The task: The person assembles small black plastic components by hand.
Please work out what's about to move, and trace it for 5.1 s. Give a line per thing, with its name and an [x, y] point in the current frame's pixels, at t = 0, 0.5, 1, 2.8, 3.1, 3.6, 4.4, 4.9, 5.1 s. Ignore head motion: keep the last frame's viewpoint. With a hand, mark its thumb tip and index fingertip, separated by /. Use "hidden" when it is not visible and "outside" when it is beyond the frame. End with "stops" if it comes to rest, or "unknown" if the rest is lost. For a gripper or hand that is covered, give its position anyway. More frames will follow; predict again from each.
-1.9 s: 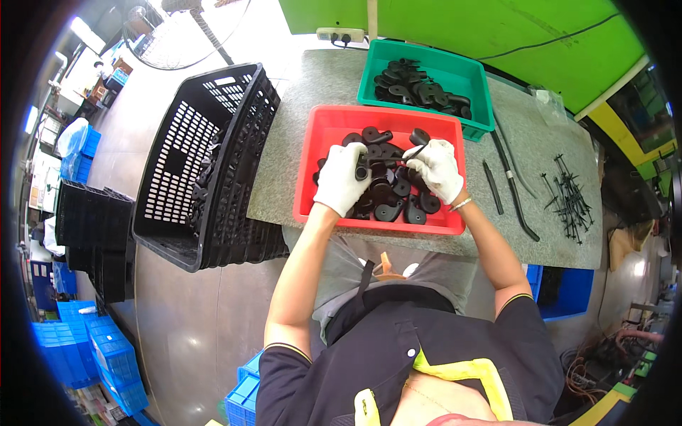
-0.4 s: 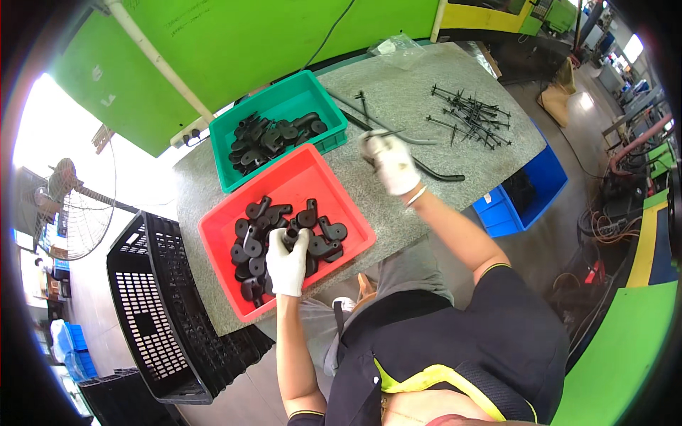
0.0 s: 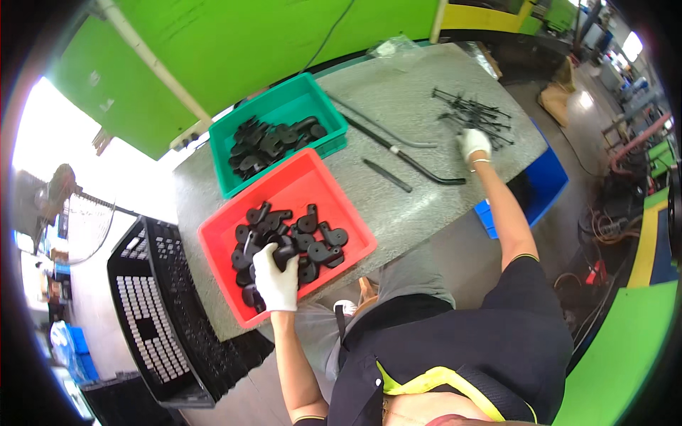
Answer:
black plastic sprue with molded parts: hidden hidden [268, 141] [280, 231] [286, 232] [289, 177] [405, 124] hidden hidden
left hand: [294, 256]/[275, 246] [300, 256]/[278, 249] [286, 256]/[282, 258] [279, 252]/[257, 239] [254, 257]/[245, 250] [321, 230]/[266, 200] [312, 249]/[281, 229] [305, 252]/[288, 245] [306, 251]/[290, 245]
right hand: [458, 137]/[465, 137] [475, 113]/[482, 114] [274, 142]/[273, 141] [299, 227]/[292, 224] [312, 223]/[309, 219] [287, 205]/[283, 204] [415, 134]/[418, 132] [358, 120]/[363, 118] [280, 140]/[284, 139]

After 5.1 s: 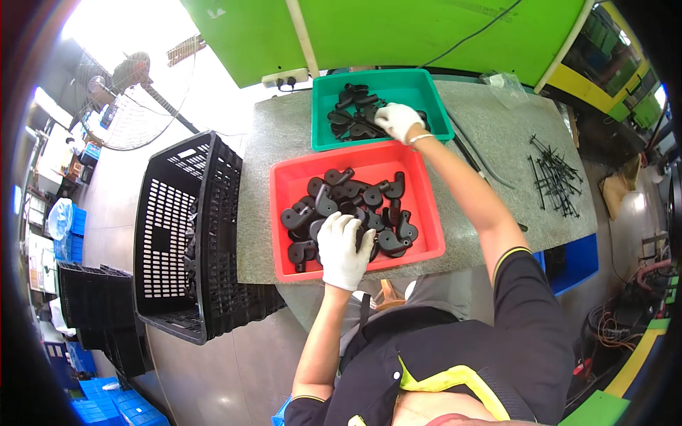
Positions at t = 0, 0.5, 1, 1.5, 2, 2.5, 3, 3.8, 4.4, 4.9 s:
black plastic sprue with molded parts: hidden [362, 116] [353, 144] [362, 203] [388, 174] [390, 157] [396, 132] hidden hidden hidden
left hand: [369, 232]/[358, 221] [376, 234]/[362, 221] [359, 218]/[311, 188] [355, 212]/[335, 195] [342, 219]/[317, 184] [389, 219]/[368, 170] [377, 216]/[373, 194] [378, 240]/[365, 218] [379, 241]/[367, 226] [382, 240]/[368, 224]
right hand: [376, 121]/[379, 122] [363, 119]/[368, 111] [367, 159]/[374, 154] [371, 206]/[374, 200] [392, 183]/[388, 181] [374, 180]/[371, 176] [392, 148]/[382, 159] [526, 161]/[524, 156] [358, 118]/[359, 115] [354, 119]/[354, 112]

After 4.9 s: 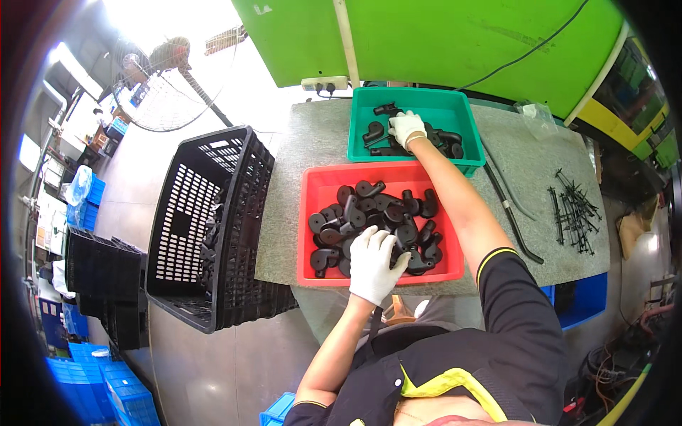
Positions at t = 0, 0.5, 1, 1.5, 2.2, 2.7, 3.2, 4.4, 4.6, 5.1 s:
black plastic sprue with molded parts: [390, 135] [382, 148] [385, 220] [417, 199] [442, 160] [444, 159] [456, 153] hidden hidden hidden
black plastic sprue with molded parts: hidden hidden [417, 139] [417, 139] [417, 139] [417, 139] [417, 139] [403, 133] [398, 120] [383, 216]
left hand: [405, 256]/[394, 238] [404, 249]/[363, 213] [386, 227]/[365, 204] [352, 223]/[342, 218] [421, 228]/[403, 180] [421, 225]/[415, 204] [404, 234]/[395, 217] [416, 259]/[413, 250] [418, 257]/[412, 237] [406, 240]/[368, 200]
right hand: [390, 132]/[391, 125] [394, 144]/[396, 142] [400, 219]/[397, 216] [420, 196]/[422, 193] [448, 174]/[428, 177] [446, 167]/[430, 174] [462, 163]/[452, 166] [407, 129]/[411, 128] [407, 115]/[409, 115] [398, 219]/[392, 220]

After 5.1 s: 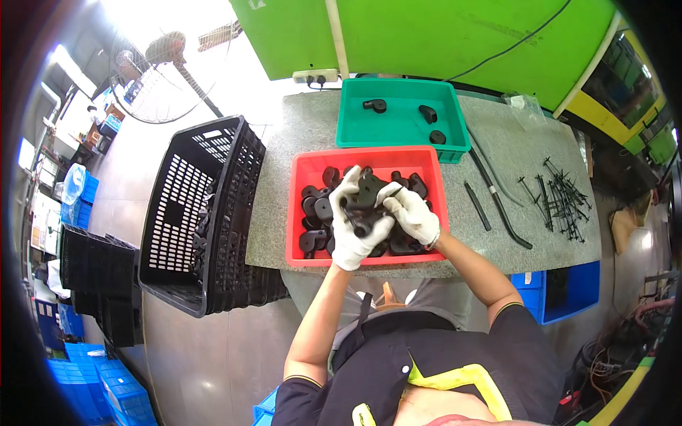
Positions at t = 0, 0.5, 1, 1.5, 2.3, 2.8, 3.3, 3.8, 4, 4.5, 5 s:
black plastic sprue with molded parts: [371, 200] [371, 201] [395, 170] [419, 149] [431, 148] [520, 184] hidden hidden hidden hidden hidden
black plastic caster housing: [437, 137] [437, 137] [437, 137] [437, 137] [437, 137] [437, 137] [437, 137] [422, 139] [416, 140] hidden hidden
left hand: [391, 220]/[354, 182] [335, 207]/[337, 191] [363, 211]/[350, 203] [409, 211]/[379, 160] [394, 222]/[395, 200] [388, 236]/[387, 215] [387, 239]/[386, 227] [393, 238]/[392, 230] [388, 241]/[388, 233] [399, 239]/[398, 231] [393, 243]/[392, 235]
right hand: [384, 201]/[379, 203] [392, 194]/[392, 196] [409, 170]/[406, 173] [427, 157]/[410, 156] [437, 157]/[421, 163] [520, 194]/[524, 196] [499, 154]/[500, 146] [435, 130]/[434, 117] [412, 134]/[413, 124] [431, 118]/[427, 111] [376, 107]/[373, 102]

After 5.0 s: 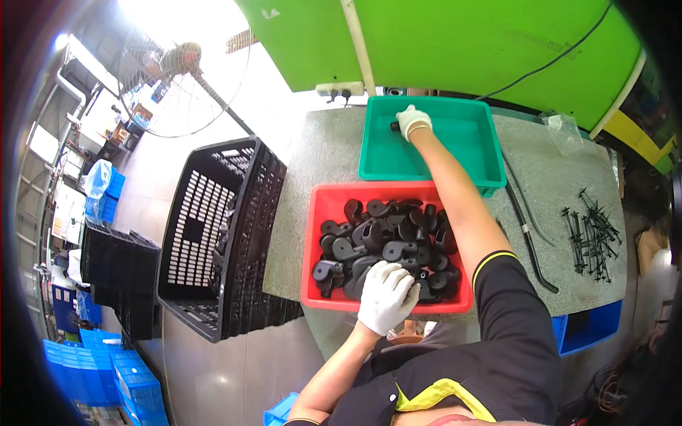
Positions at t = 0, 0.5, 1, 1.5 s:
black plastic caster housing: [396, 126] [413, 130] [425, 209] hidden
right hand: [404, 125]/[401, 118] [414, 135]/[413, 124] [445, 225]/[439, 211] [475, 272]/[476, 251]

